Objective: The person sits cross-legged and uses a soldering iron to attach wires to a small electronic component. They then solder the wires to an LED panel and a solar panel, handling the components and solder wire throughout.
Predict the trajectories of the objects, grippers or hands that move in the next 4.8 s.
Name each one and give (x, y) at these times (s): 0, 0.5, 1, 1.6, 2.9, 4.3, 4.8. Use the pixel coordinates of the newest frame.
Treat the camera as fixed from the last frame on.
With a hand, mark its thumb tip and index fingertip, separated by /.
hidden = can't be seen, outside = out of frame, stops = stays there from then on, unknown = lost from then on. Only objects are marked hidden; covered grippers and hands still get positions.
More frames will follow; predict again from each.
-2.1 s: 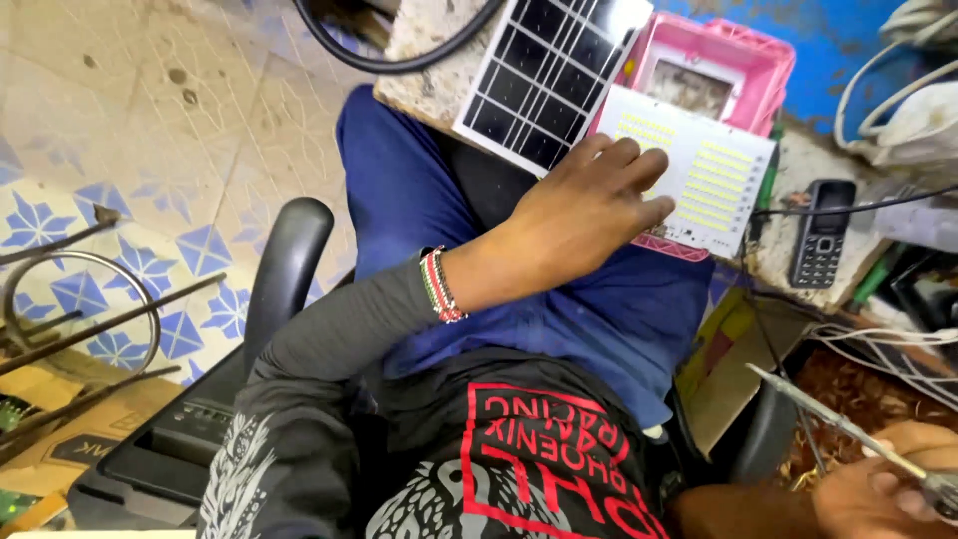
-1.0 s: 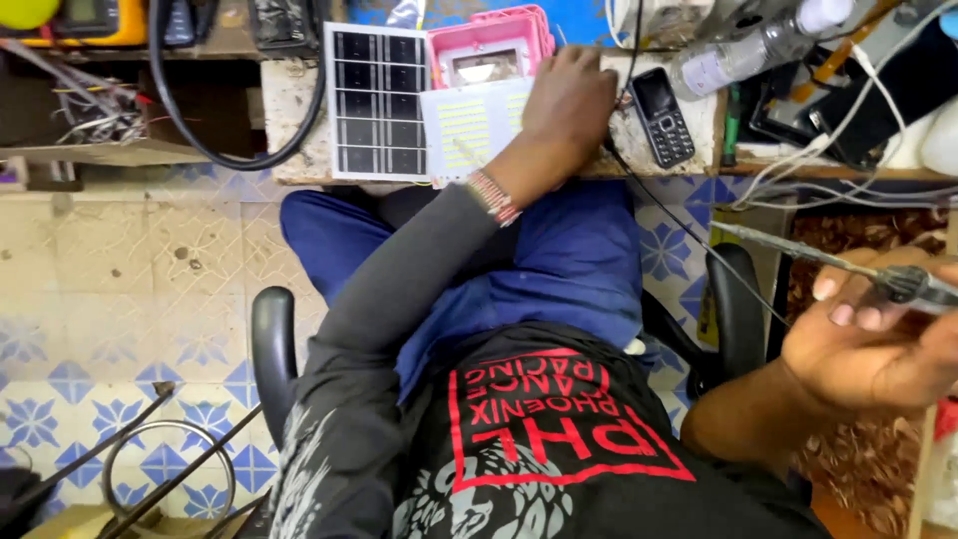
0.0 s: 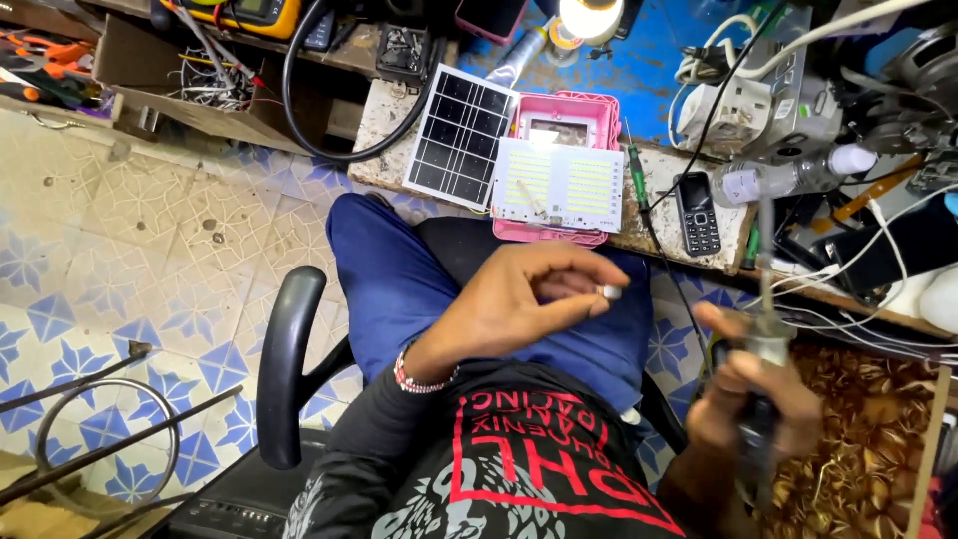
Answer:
soldering iron: (766, 337) (643, 336) (647, 354) (654, 351) (767, 323) (650, 325) (609, 311)
small metal component with wires: (609, 292) (561, 359) (533, 363) (513, 352) hidden (465, 255) (475, 253)
left hand: (608, 303)/(622, 278) (560, 367)/(581, 344) (578, 375)/(585, 352) (579, 371)/(580, 352) unknown
right hand: (737, 384)/(748, 369) (597, 359)/(606, 368) (597, 375)/(628, 393) (588, 378)/(624, 388) (722, 365)/(748, 356) (673, 344)/(673, 322) (619, 318)/(633, 310)

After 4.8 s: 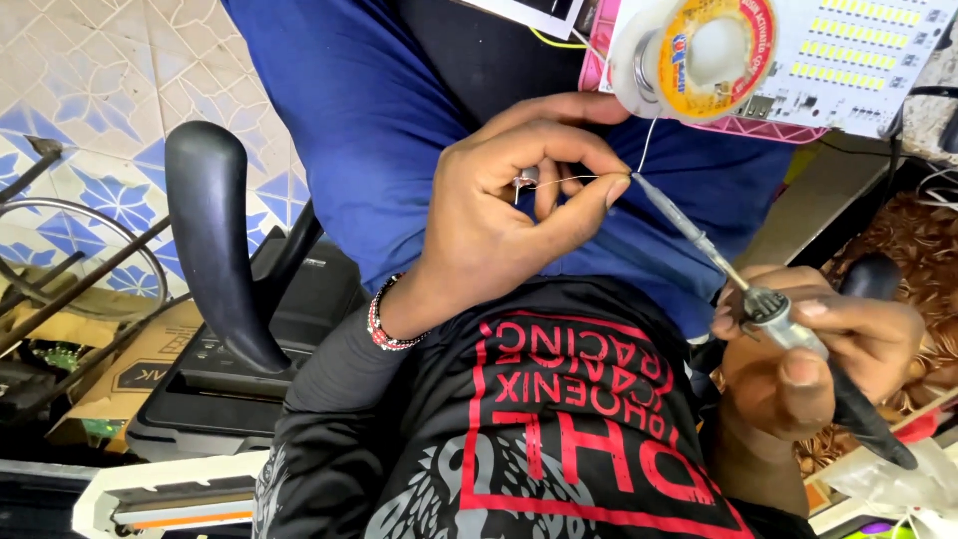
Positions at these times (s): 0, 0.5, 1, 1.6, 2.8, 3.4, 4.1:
soldering iron: (769, 311) (773, 311) (775, 312) (775, 312) outside outside (886, 93)
small metal component with wires: (525, 178) (527, 179) (529, 179) (527, 181) (508, 193) (581, 195) (617, 168)
solder wire spool with orange label: (700, 54) (700, 54) (700, 54) (700, 54) (699, 51) outside outside
left hand: (620, 181)/(614, 175) (614, 180)/(607, 176) (617, 181)/(613, 175) (618, 183)/(609, 178) (605, 183)/(602, 179) (679, 161)/(668, 158) (704, 109)/(687, 97)
right hand: (798, 354)/(818, 318) (802, 354)/(823, 319) (808, 356)/(823, 319) (811, 359)/(822, 321) (645, 119)/(707, 2) (843, 22)/outside (785, 171)/(766, 166)

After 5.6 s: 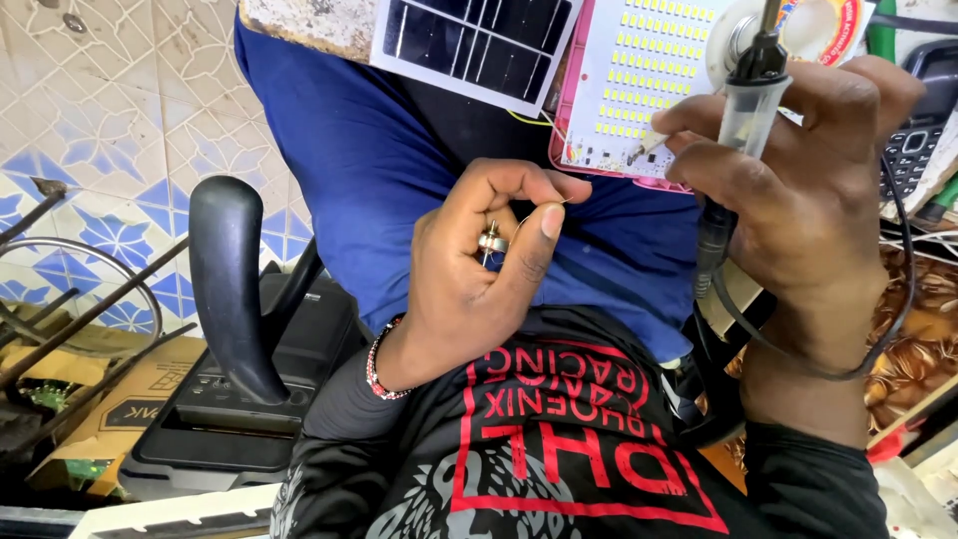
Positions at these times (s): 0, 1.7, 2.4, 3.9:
soldering iron: (757, 75) (831, 519) (911, 397) (758, 214)
small metal component with wires: (493, 244) (520, 382) (509, 341) hidden
small white strip with USB connector: (648, 145) (690, 376) (667, 298) (619, 128)
left hand: (553, 211)/(548, 205) (586, 416)/(592, 389) (572, 347)/(572, 333) (575, 195)/(566, 179)
right hand: (693, 132)/(678, 161) (663, 360)/(733, 431) (671, 333)/(718, 354) (660, 252)/(613, 201)

